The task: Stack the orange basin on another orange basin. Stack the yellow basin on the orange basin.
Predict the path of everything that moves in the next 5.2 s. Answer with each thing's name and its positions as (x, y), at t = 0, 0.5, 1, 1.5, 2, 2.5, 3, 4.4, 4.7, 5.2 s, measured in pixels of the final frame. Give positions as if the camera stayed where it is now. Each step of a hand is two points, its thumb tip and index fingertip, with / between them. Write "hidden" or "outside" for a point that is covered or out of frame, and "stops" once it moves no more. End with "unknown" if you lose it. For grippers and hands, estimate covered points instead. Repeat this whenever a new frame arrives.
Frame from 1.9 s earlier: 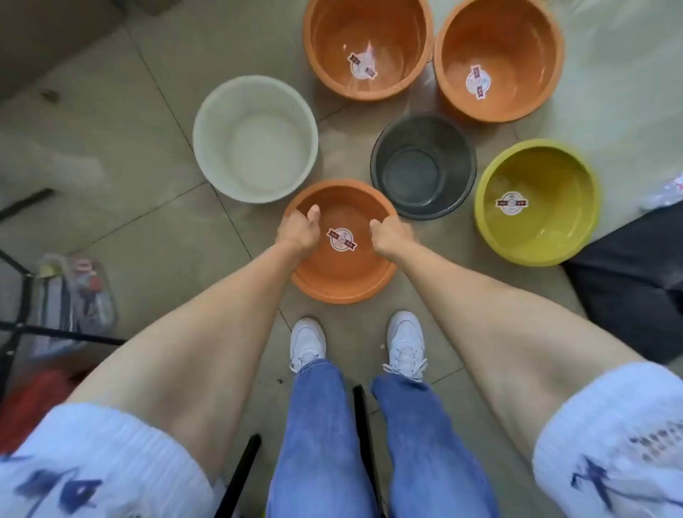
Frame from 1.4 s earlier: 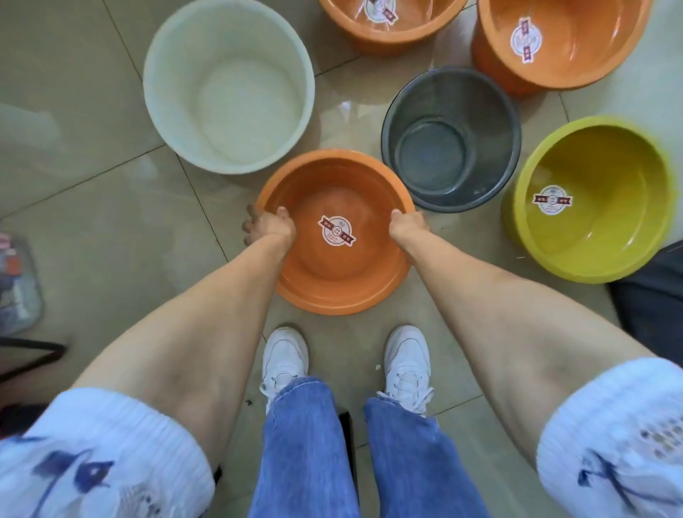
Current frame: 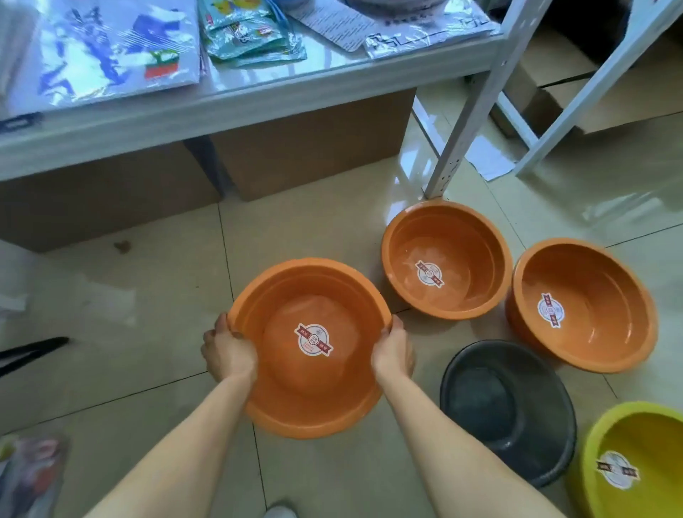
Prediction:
orange plastic basin: (446, 260) (446, 260) (446, 260) (436, 262) (420, 242) (323, 293) (310, 342) (287, 328) stops
yellow plastic basin: (638, 466) (638, 466) (638, 466) (638, 466) (638, 466) (638, 466) (638, 466) (638, 466) (642, 494) (655, 499)
left hand: (227, 337)/(230, 320) (249, 329)/(238, 314) (399, 273)/(396, 293) (396, 267)/(391, 274) (373, 264)/(377, 269) (255, 333)/(259, 338) (254, 376)/(256, 384) (652, 431)/(616, 404) (644, 436)/(618, 404) (635, 425)/(617, 409)
right hand: (394, 329)/(390, 321) (375, 334)/(383, 327) (493, 308)/(480, 319) (493, 278)/(484, 287) (498, 259)/(488, 262) (407, 299)/(397, 311) (374, 347)/(381, 338) outside outside outside

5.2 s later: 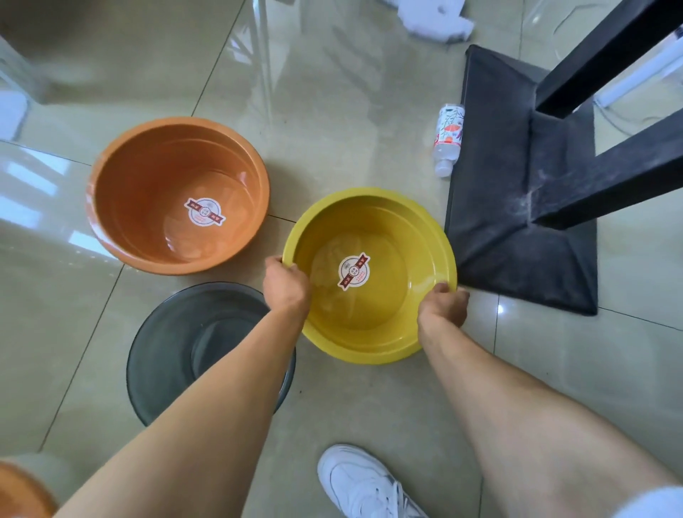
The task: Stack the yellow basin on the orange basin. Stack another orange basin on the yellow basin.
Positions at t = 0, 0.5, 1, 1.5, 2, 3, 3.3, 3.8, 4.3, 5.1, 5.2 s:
yellow plastic basin: (369, 276) (264, 259) (7, 403) outside outside outside stops
orange plastic basin: (178, 197) (178, 197) (178, 197) (178, 197) (178, 197) (178, 197) (180, 197) (179, 202) outside outside outside
left hand: (287, 265)/(279, 261) (119, 278)/(124, 290) outside outside outside (25, 320)/(53, 316) (109, 253)/(95, 251) (120, 259)/(109, 263) outside outside outside
right hand: (448, 284)/(452, 293) (363, 234)/(372, 244) (34, 323)/(83, 321) outside outside (112, 270)/(122, 270) (218, 198)/(232, 188) (251, 189)/(263, 186) (87, 187)/(112, 180) outside outside

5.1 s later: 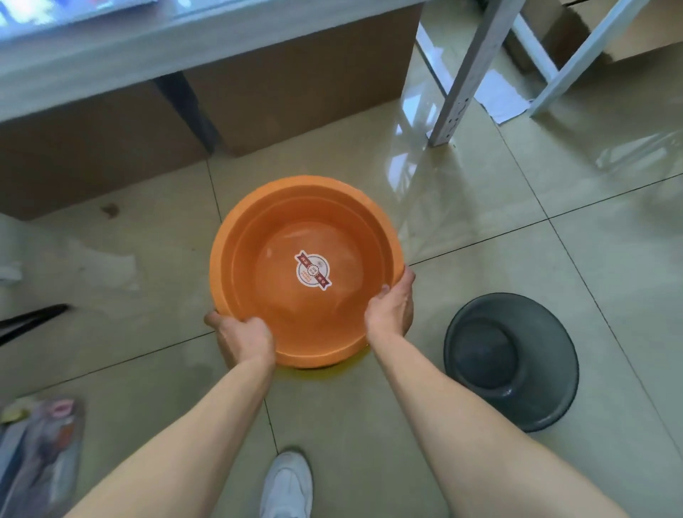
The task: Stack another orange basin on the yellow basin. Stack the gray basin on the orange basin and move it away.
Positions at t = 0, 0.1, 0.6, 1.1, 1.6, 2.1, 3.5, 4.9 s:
orange plastic basin: (307, 271) (304, 276) (309, 300) (311, 303) (311, 303) (311, 303) (311, 303) (227, 287)
gray translucent basin: (511, 361) (511, 361) (511, 361) (511, 361) (511, 361) (512, 362) (302, 297) (224, 287)
left hand: (242, 330)/(224, 315) (240, 335)/(224, 323) (243, 322)/(240, 323) (318, 284)/(304, 268) (480, 306)/(485, 319) (457, 320)/(447, 333) (235, 315)/(236, 313) (169, 307)/(175, 328)
right hand: (392, 288)/(407, 266) (388, 293)/(405, 266) (378, 300)/(393, 291) (401, 295)/(413, 294) (549, 319)/(533, 331) (580, 378)/(563, 389) (374, 280)/(374, 271) (283, 274)/(296, 277)

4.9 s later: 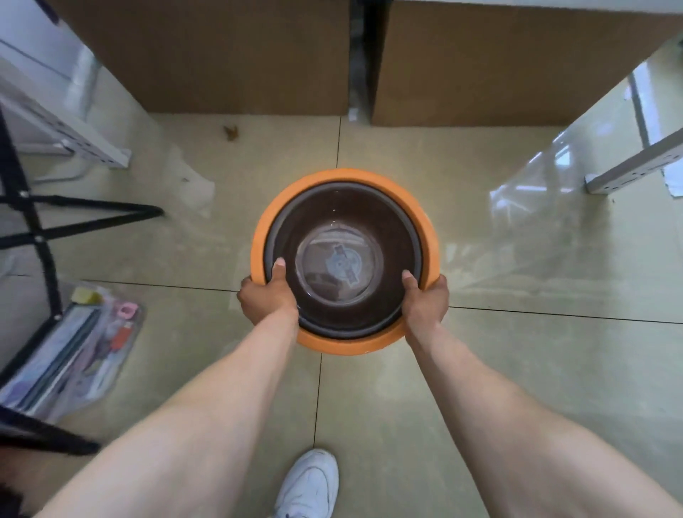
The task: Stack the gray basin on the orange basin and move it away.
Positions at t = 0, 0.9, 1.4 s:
orange plastic basin: (345, 261) (240, 226) (238, 226)
gray translucent basin: (344, 260) (240, 225) (239, 226)
left hand: (279, 257)/(272, 280) (178, 232)/(172, 245) (242, 234)/(231, 210)
right hand: (406, 270)/(415, 278) (299, 233)/(318, 235) (301, 232)/(332, 213)

